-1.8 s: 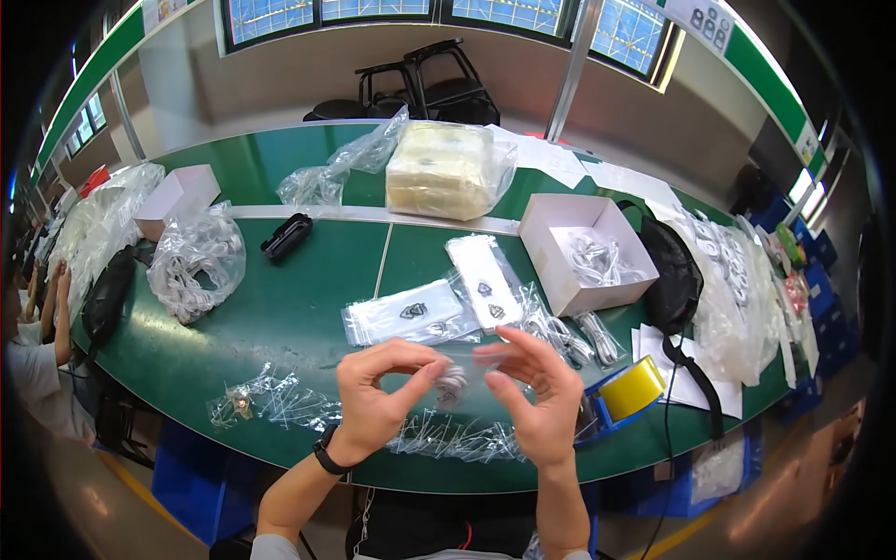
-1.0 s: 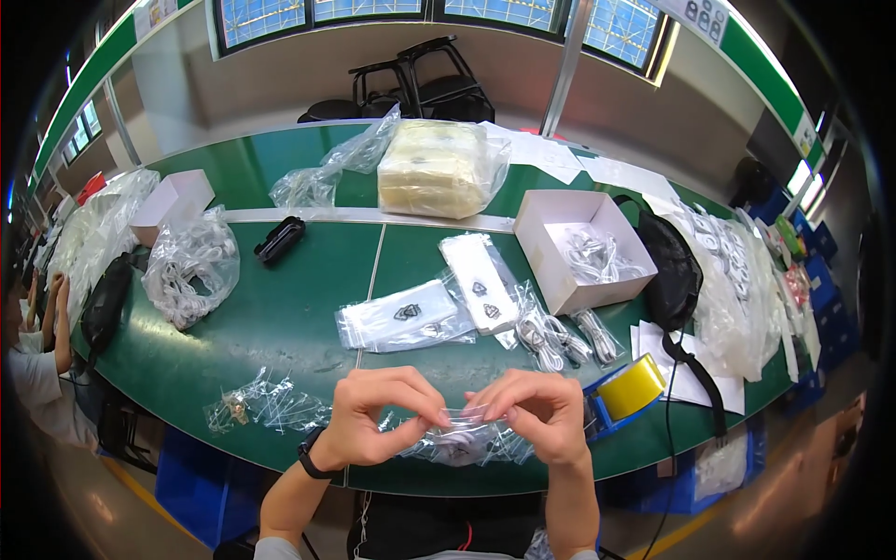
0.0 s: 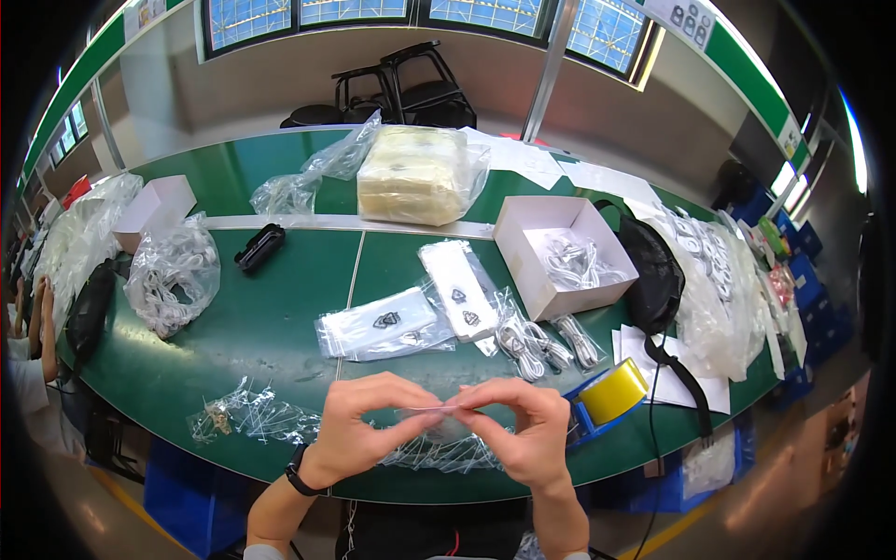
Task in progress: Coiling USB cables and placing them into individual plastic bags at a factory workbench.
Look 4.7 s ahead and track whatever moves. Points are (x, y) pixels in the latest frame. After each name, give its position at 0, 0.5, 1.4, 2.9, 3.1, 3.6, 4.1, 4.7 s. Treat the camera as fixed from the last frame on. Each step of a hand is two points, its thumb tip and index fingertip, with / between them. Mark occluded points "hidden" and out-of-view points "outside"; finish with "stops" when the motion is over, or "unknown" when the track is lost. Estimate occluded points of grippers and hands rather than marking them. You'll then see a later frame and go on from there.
bagged coiled white USB cable: (519, 350) (519, 350) (515, 349) (382, 395) (388, 400) (403, 399) (386, 396) (418, 398)
left hand: (433, 424)/(433, 409) (428, 406)/(433, 399) (423, 393)/(427, 390) (413, 385)/(415, 368) (418, 391)/(418, 374) (416, 391)/(425, 382) (394, 381)/(410, 373) (399, 383)/(415, 377)
right hand: (463, 413)/(463, 402) (471, 401)/(468, 393) (511, 349)/(528, 341) (429, 380)/(416, 362) (431, 382)/(422, 366) (458, 367)/(456, 363) (583, 403)/(584, 397) (575, 428)/(581, 419)

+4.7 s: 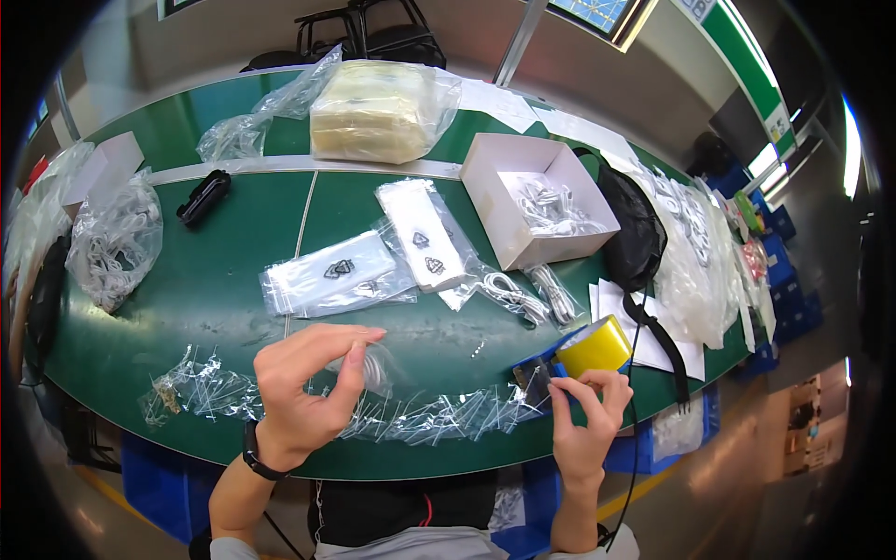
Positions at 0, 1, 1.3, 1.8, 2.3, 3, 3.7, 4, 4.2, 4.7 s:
bagged coiled white USB cable: (372, 368) (380, 369) (378, 370) (379, 369) (371, 382) (388, 382) (411, 387) (433, 424) (431, 412) (426, 390)
blue tape dispenser with yellow tape: (574, 361) (573, 360) (573, 357) (592, 388) stops
left hand: (352, 345)/(371, 337) (358, 348)/(374, 340) (363, 348)/(379, 340) (359, 344)/(373, 334) (358, 342)/(380, 339) (356, 343)/(375, 337) (382, 372)/(392, 356) (375, 410)/(405, 406) (372, 411)/(405, 414) (394, 398)/(398, 379)
right hand: (554, 391)/(560, 382) (541, 397)/(545, 373) (528, 421)/(539, 391) (408, 383)/(416, 363) (395, 394)/(412, 357) (420, 369)/(431, 364) (449, 376)/(446, 364) (473, 401)/(458, 395) (473, 405)/(458, 398) (442, 394)/(448, 361)

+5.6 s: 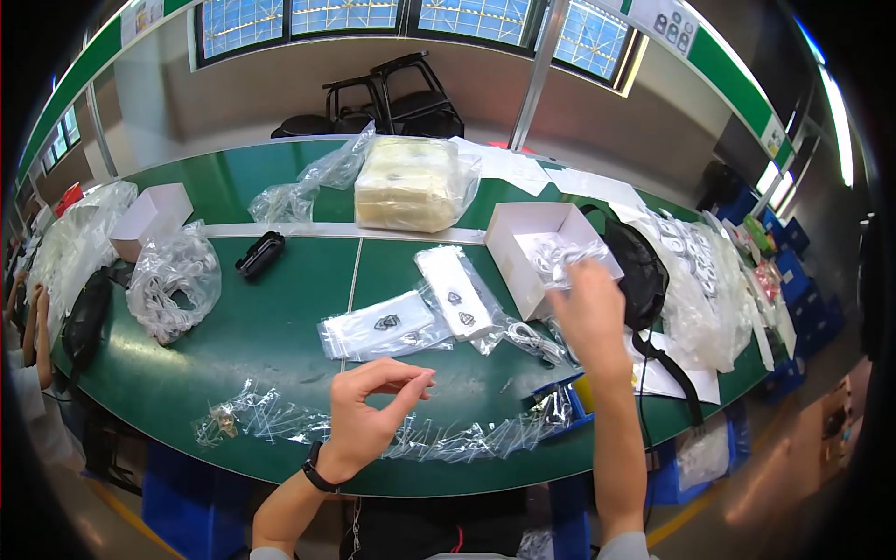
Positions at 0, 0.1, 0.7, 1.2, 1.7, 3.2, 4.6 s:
bagged coiled white USB cable: (533, 342) (533, 342) (502, 333) (425, 397) (415, 385) (434, 384) (432, 379)
blue tape dispenser with yellow tape: (567, 403) (567, 403) (567, 403) (567, 403) (567, 403) (567, 403) (586, 384)
left hand: (423, 379)/(429, 373) (426, 381)/(432, 374) (436, 379)/(435, 343) (417, 360)/(427, 359) (412, 356)/(419, 344) (422, 370)/(429, 355) (413, 372)/(429, 354)
right hand: (558, 288)/(567, 278) (541, 327)/(547, 319) (499, 342)/(502, 327) (428, 349)/(445, 320) (436, 345)/(432, 331) (448, 348)/(448, 341) (559, 417)/(561, 400)

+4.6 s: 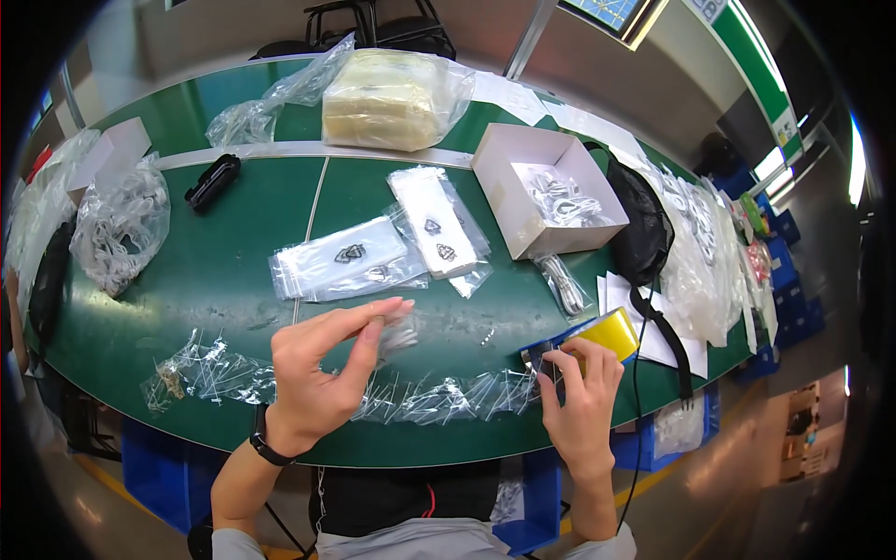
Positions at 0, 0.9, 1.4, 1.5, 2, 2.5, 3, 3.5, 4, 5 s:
bagged coiled white USB cable: (396, 335) (397, 333) (409, 355) (420, 358) (437, 394) (442, 395) (433, 393) (582, 203) hidden hidden
empty clear plastic bag with printed logo: (447, 251) (447, 251) (447, 251) (447, 251) (447, 251) (447, 251) (447, 251) (447, 251) (447, 249) (394, 299)
left hand: (373, 322)/(393, 299) (383, 324)/(404, 302) (389, 330)/(407, 313) (401, 336)/(414, 317) (399, 366)/(421, 351) (393, 391)/(420, 387) (432, 389)/(444, 367) (392, 337)/(407, 331) (392, 327)/(403, 322) (413, 317)/(379, 255)
right hand: (547, 378)/(552, 359) (520, 419)/(531, 387) (439, 344)/(443, 335) (444, 345)/(449, 336) (475, 368)/(462, 358) (473, 388)/(469, 373) (453, 395)/(462, 369) (606, 174)/(607, 161) (455, 275)/(456, 268) (406, 290)/(408, 281)

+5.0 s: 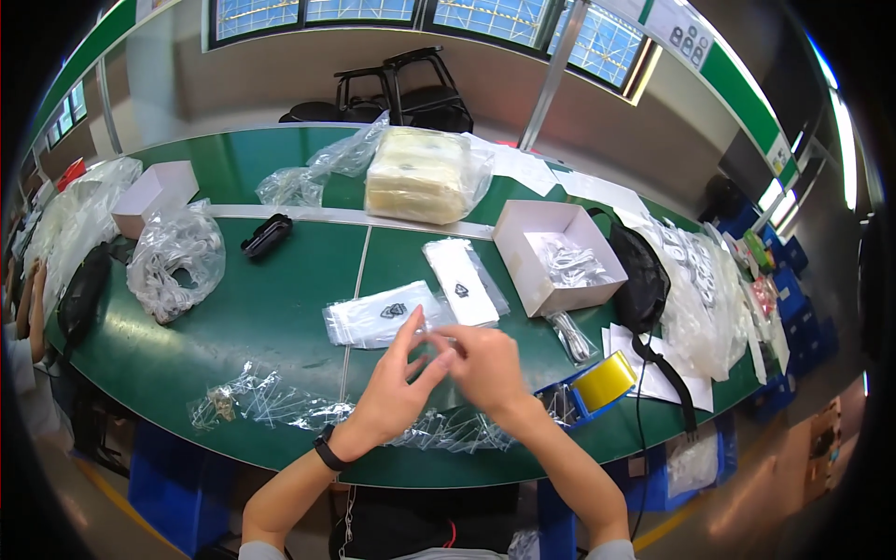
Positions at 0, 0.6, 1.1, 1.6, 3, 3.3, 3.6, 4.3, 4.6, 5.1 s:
bagged coiled white USB cable: (570, 336) (566, 320) (427, 369) (433, 349) (430, 366) (433, 374) (438, 367) (401, 358) stops
empty clear plastic bag with printed logo: (435, 344) (414, 375) stops
left hand: (449, 360)/(419, 312) (450, 370)/(417, 320) (413, 342)/(431, 313) (425, 346)/(434, 322) (422, 353)/(425, 340) (425, 357)/(427, 348) (418, 353)/(424, 351) (396, 340)/(403, 336) stops
right hand: (442, 340)/(442, 333) (553, 337)/(554, 330) (435, 363)/(421, 354) (423, 362)/(437, 338) (442, 347)/(439, 332) (445, 346)/(443, 337) (516, 314)/(507, 312) (475, 418)/(476, 408) (459, 432)/(458, 420) (462, 460)/(463, 437)

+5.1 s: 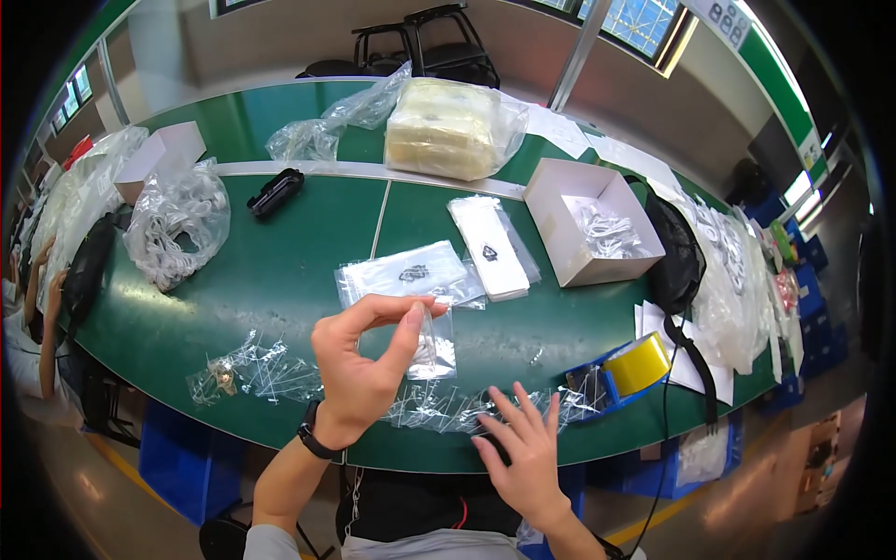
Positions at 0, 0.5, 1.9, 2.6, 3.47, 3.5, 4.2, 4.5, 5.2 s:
bagged coiled white USB cable: (423, 340) (448, 349) (473, 369) (487, 390) (489, 396) (489, 396) (489, 388) (622, 228) hidden
left hand: (413, 310)/(424, 306) (430, 319)/(440, 310) (466, 346)/(471, 336) (450, 368)/(473, 360) (452, 403)/(472, 366) (456, 407)/(474, 363) (473, 375)/(488, 360) (478, 363)/(491, 340) (186, 254)/(185, 242)
right hand: (482, 441)/(485, 416) (445, 380)/(466, 340) (502, 347)/(503, 344) (521, 367)/(514, 360) (509, 397)/(518, 379) (508, 398)/(518, 380) (505, 385)/(509, 363) (637, 245)/(647, 232) (563, 345)/(565, 326)

